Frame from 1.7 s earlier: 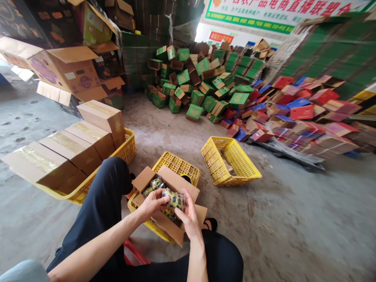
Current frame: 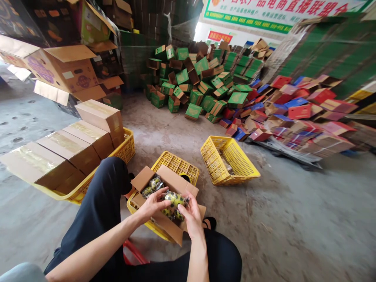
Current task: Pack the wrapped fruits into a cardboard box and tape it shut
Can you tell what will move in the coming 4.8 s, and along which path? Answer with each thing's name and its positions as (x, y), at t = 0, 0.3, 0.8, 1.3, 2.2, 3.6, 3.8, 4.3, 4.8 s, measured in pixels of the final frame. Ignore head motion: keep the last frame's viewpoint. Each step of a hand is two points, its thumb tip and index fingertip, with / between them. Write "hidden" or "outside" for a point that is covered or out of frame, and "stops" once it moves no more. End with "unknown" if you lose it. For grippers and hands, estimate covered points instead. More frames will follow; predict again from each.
plastic-wrapped yellow-green fruit pack: (176, 200) (174, 200) (175, 200) (174, 200) (172, 200) (180, 200) (180, 203) (180, 212) (180, 212)
plastic-wrapped yellow-green fruit pack: (168, 211) (168, 211) (168, 211) (168, 211) (168, 211) hidden hidden (175, 201) (184, 198)
left hand: (172, 201)/(171, 188) (168, 194)/(170, 192) (169, 195)/(171, 192) (168, 191)/(170, 193) (169, 206)/(169, 184) (171, 220)/(170, 213) (170, 217)/(169, 210) (174, 199)/(173, 199) (175, 192)/(179, 191)
right hand: (181, 204)/(186, 190) (180, 203)/(181, 194) (187, 198)/(184, 196) (188, 200)/(185, 198) (181, 199)/(182, 190) (181, 202)/(179, 194) (179, 202)/(175, 194) (180, 202)/(179, 191) (189, 201)/(191, 198)

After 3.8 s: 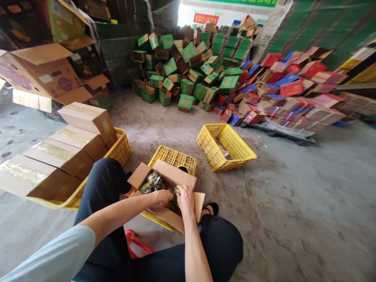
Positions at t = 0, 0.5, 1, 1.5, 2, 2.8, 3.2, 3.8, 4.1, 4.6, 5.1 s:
plastic-wrapped yellow-green fruit pack: (178, 194) (178, 203) stops
plastic-wrapped yellow-green fruit pack: hidden (172, 193) (180, 189) (176, 191) (176, 189) (174, 190) (177, 192) (174, 188) (177, 189) (174, 193) (174, 193)
left hand: (171, 209)/(169, 202) (171, 192)/(172, 192) (171, 184)/(175, 183) (171, 185)/(173, 190) (171, 180)/(171, 189) (170, 182)/(169, 186) (171, 183)/(170, 188) (170, 181)/(169, 180) (172, 184)/(175, 181) (172, 183)/(173, 192) (172, 183)/(174, 191)
right hand: (179, 193)/(174, 186) (179, 193)/(177, 183) (186, 191)/(188, 188) (187, 188)/(186, 186) (189, 187)/(188, 182) (185, 188)/(182, 185) (188, 187)/(184, 186) (188, 189)/(185, 180) (186, 187)/(183, 184) (185, 187)/(180, 187) (183, 188)/(182, 185)

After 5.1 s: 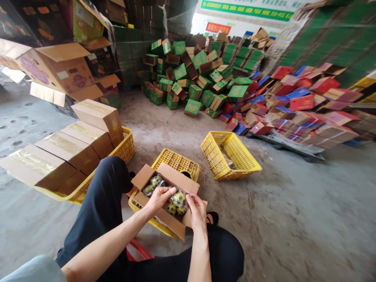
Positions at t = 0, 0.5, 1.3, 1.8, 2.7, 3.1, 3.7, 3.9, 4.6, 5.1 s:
plastic-wrapped yellow-green fruit pack: (179, 199) (179, 197) (178, 194) (181, 194) (181, 196) (180, 197) (179, 196) (180, 197) (179, 198) (176, 208)
left hand: (177, 188)/(177, 197) (176, 188)/(176, 196) (173, 185)/(171, 191) (179, 197)/(177, 182) (175, 187)/(175, 195) (179, 194)/(181, 189) (174, 186)/(174, 181) (178, 193)/(180, 188) (176, 191)/(177, 191) (159, 179)/(158, 172)
right hand: (187, 194)/(185, 191) (188, 195)/(187, 190) (186, 201)/(187, 185) (190, 195)/(186, 189) (189, 194)/(187, 189) (191, 193)/(187, 190) (187, 194)/(185, 191) (188, 194)/(185, 192) (187, 196)/(185, 190) (186, 204)/(182, 202)

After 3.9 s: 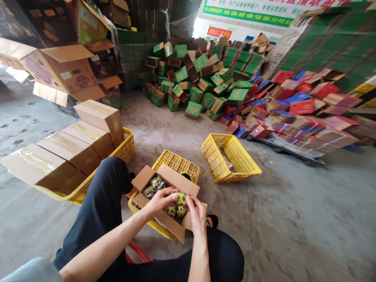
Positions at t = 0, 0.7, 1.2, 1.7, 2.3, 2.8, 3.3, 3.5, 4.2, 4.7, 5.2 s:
plastic-wrapped yellow-green fruit pack: (180, 199) (179, 200) (176, 210) (177, 210) (178, 215) stops
plastic-wrapped yellow-green fruit pack: (156, 184) (156, 184) (158, 187) (159, 191) (159, 187) (182, 195) (179, 198) (179, 198) (181, 199) (178, 198) (178, 198)
left hand: (178, 195)/(180, 190) (176, 192)/(177, 193) (158, 180)/(158, 173) (162, 183)/(164, 181) (162, 173)/(162, 177) (174, 192)/(176, 187) (174, 192)/(173, 197) (174, 190)/(173, 196) (175, 199)/(175, 192) (172, 191)/(166, 194) (172, 189)/(166, 195)
right hand: (188, 196)/(185, 194) (187, 197)/(185, 192) (185, 206)/(181, 204) (186, 204)/(182, 202) (184, 196)/(181, 194) (184, 198)/(185, 192) (188, 196)/(187, 196) (188, 196)/(187, 197) (193, 196)/(193, 191) (187, 197)/(187, 196) (188, 197)/(189, 196)

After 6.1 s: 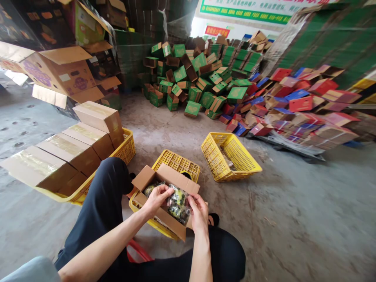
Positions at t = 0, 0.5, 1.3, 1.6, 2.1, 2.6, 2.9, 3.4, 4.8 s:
plastic-wrapped yellow-green fruit pack: (179, 197) (176, 193) (184, 199) (182, 198) (179, 207) (175, 206) (176, 206) (177, 213) (177, 213)
plastic-wrapped green fruit pack: hidden hidden hidden hidden (160, 192) (163, 194) (161, 194) (173, 190) (175, 197)
left hand: (175, 189)/(171, 193) (179, 198)/(177, 191) (181, 202)/(182, 191) (179, 199)/(180, 199) (163, 185)/(163, 178) (165, 188)/(168, 184) (163, 185)/(163, 186) (168, 182)/(169, 176) (169, 184)/(170, 185)
right hand: (189, 196)/(189, 195) (188, 197)/(188, 191) (193, 195)/(190, 195) (190, 196)/(191, 187) (187, 196)/(188, 197) (186, 203)/(181, 200) (187, 203)/(182, 197) (184, 194)/(181, 188) (186, 195)/(183, 189)

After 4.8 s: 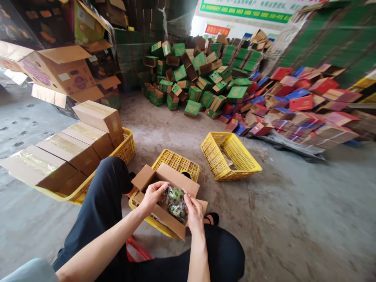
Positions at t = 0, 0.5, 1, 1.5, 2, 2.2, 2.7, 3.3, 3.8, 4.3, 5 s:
plastic-wrapped green fruit pack: (175, 197) (177, 195) (178, 194) (180, 194) (176, 192) (177, 194) (181, 198) (178, 206) (182, 204) stops
left hand: (169, 184)/(170, 184) (173, 191)/(175, 192) (173, 192)/(175, 185) (173, 192)/(172, 189) (172, 191)/(170, 188) (175, 196)/(175, 189) (176, 199)/(178, 190) (180, 210)/(179, 197) (176, 201)/(175, 200) (175, 196)/(178, 192) (178, 199)/(180, 191)
right hand: (186, 194)/(182, 188) (185, 195)/(185, 188) (186, 196)/(184, 193) (188, 199)/(187, 200) (187, 198)/(185, 194) (185, 195)/(184, 189) (186, 195)/(185, 194) (183, 196)/(181, 194) (192, 195)/(190, 195) stops

